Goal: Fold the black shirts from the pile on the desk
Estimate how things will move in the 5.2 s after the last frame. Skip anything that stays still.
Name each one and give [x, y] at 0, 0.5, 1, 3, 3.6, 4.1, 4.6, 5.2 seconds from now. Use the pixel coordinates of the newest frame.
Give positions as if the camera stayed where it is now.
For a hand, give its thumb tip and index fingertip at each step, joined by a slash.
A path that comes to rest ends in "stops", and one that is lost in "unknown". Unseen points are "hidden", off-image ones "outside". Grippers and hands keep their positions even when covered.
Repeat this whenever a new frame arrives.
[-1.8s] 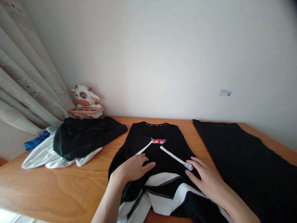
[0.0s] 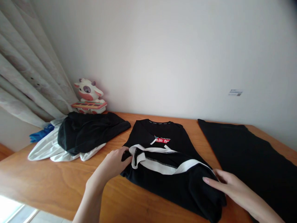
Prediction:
black shirt with white trim: [165, 164] [166, 165] [165, 163] [161, 163] [159, 163] [165, 173] [161, 167] [161, 160]
left hand: [130, 158]/[131, 155] [134, 158]/[134, 157] [137, 177]/[132, 165] [107, 134]/[111, 135] [116, 190]/[118, 180] [104, 171]/[108, 165] [101, 176]/[101, 168] [114, 167]/[111, 161]
right hand: [204, 175]/[204, 175] [224, 163]/[216, 151] [206, 165]/[212, 165] [212, 161]/[207, 162] [193, 195]/[187, 180] [241, 204]/[232, 181] unknown

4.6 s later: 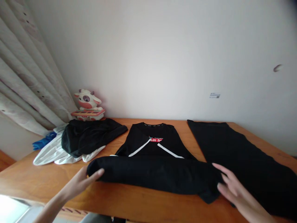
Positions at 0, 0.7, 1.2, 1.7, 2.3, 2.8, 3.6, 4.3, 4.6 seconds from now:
black shirt with white trim: [155, 161] [154, 154] [153, 154] [154, 169] stops
left hand: [103, 170]/[103, 165] [114, 163]/[111, 158] [104, 154]/[100, 157] [102, 163]/[96, 169] [107, 157]/[105, 158] [104, 160]/[107, 160] [103, 175]/[102, 168] unknown

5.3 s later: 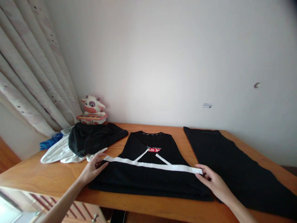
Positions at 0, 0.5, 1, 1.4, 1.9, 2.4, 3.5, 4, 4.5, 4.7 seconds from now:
black shirt with white trim: [151, 167] [150, 167] [150, 166] [151, 163] [151, 163] [151, 158] [152, 155] [154, 169] stops
right hand: [197, 173]/[195, 166] [196, 174]/[195, 175] unknown

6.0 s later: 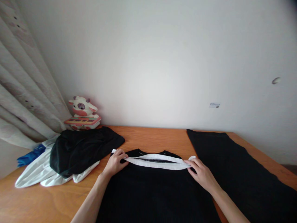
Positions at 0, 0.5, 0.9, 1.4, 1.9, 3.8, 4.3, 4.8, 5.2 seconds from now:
left hand: [127, 159]/[128, 159] [127, 160]/[126, 159] [127, 158]/[127, 156] [128, 156]/[130, 157] [129, 152]/[128, 155] [139, 147]/[140, 144] [126, 142]/[127, 141] [138, 143]/[135, 152] [152, 159]/[147, 165]
right hand: [189, 166]/[184, 162] [190, 170]/[192, 171] [189, 171]/[193, 175] [187, 169]/[189, 169] [182, 157]/[189, 161] [167, 149]/[166, 145] [184, 143]/[188, 154] [178, 144]/[185, 155] [157, 155]/[166, 163]

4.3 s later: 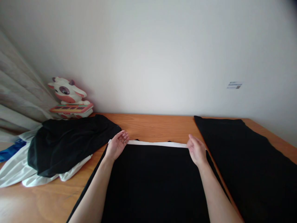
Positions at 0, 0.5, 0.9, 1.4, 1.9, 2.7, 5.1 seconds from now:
left hand: [122, 133]/[123, 131] [136, 135]/[132, 145] [153, 153]/[147, 159] [158, 169]/[150, 167] [158, 160]/[156, 156] [168, 217]/[162, 187] outside/[136, 218]
right hand: [194, 134]/[198, 147] [187, 136]/[194, 148] [159, 149]/[171, 158] [160, 150]/[171, 159] [159, 150]/[170, 159] [159, 155]/[162, 161] outside

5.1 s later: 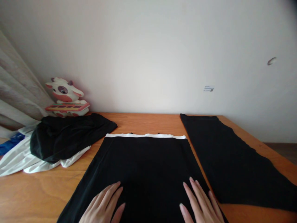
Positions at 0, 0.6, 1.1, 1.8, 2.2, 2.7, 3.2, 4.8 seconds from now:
left hand: [126, 204]/[130, 182] [142, 195]/[144, 171] [135, 178]/[140, 162] [146, 149]/[149, 141] [136, 144]/[134, 136] [119, 143]/[116, 135] [117, 142]/[115, 136] [101, 172]/[103, 164]
right hand: [178, 204]/[181, 183] [166, 193]/[164, 174] [155, 194]/[149, 177] [147, 146]/[147, 140] [160, 142]/[164, 135] [173, 141]/[178, 135] [175, 141]/[179, 135] [184, 182]/[180, 174]

